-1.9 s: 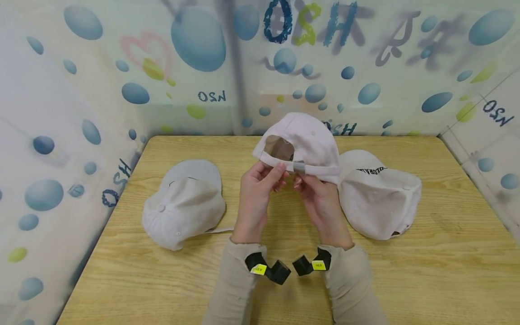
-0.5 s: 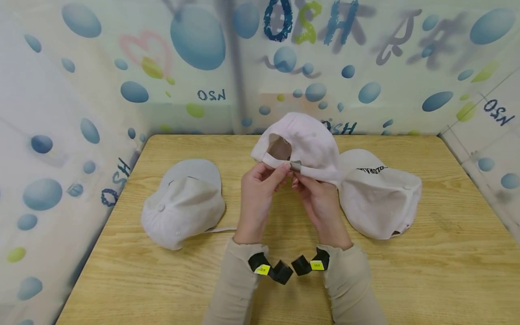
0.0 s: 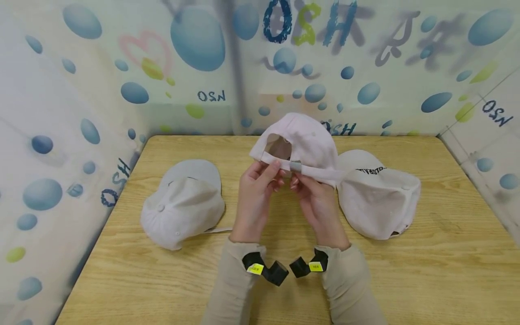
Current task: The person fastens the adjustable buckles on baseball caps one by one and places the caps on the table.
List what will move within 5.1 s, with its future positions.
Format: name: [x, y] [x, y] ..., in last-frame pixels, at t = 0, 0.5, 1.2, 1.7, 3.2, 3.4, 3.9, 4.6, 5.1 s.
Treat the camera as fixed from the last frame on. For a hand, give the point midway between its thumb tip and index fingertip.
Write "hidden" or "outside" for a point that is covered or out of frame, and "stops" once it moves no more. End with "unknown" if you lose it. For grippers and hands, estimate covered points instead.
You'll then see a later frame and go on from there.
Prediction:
left hand: [275, 162] [277, 164] [280, 165] [283, 166] [282, 165] [285, 168] [287, 171] [286, 169] [278, 160]
right hand: [294, 169] [294, 169] [294, 169] [294, 169] [291, 168] [290, 169] [289, 171] [289, 169] [304, 160]

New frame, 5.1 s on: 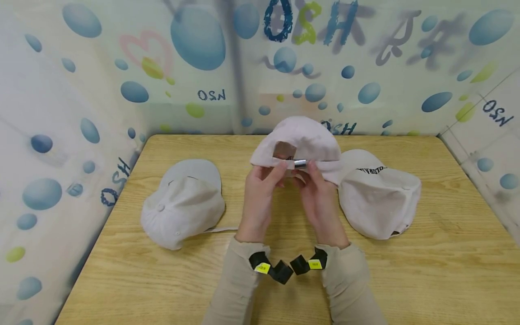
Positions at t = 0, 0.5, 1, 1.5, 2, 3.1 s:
pale pink baseball cap: [297, 146] [294, 153] [287, 171] [287, 183] [286, 190] [286, 194]
left hand: [279, 160] [255, 154] [256, 160] [248, 177] [257, 184] [256, 194]
right hand: [304, 160] [322, 157] [309, 166] [308, 176] [306, 181] [305, 186]

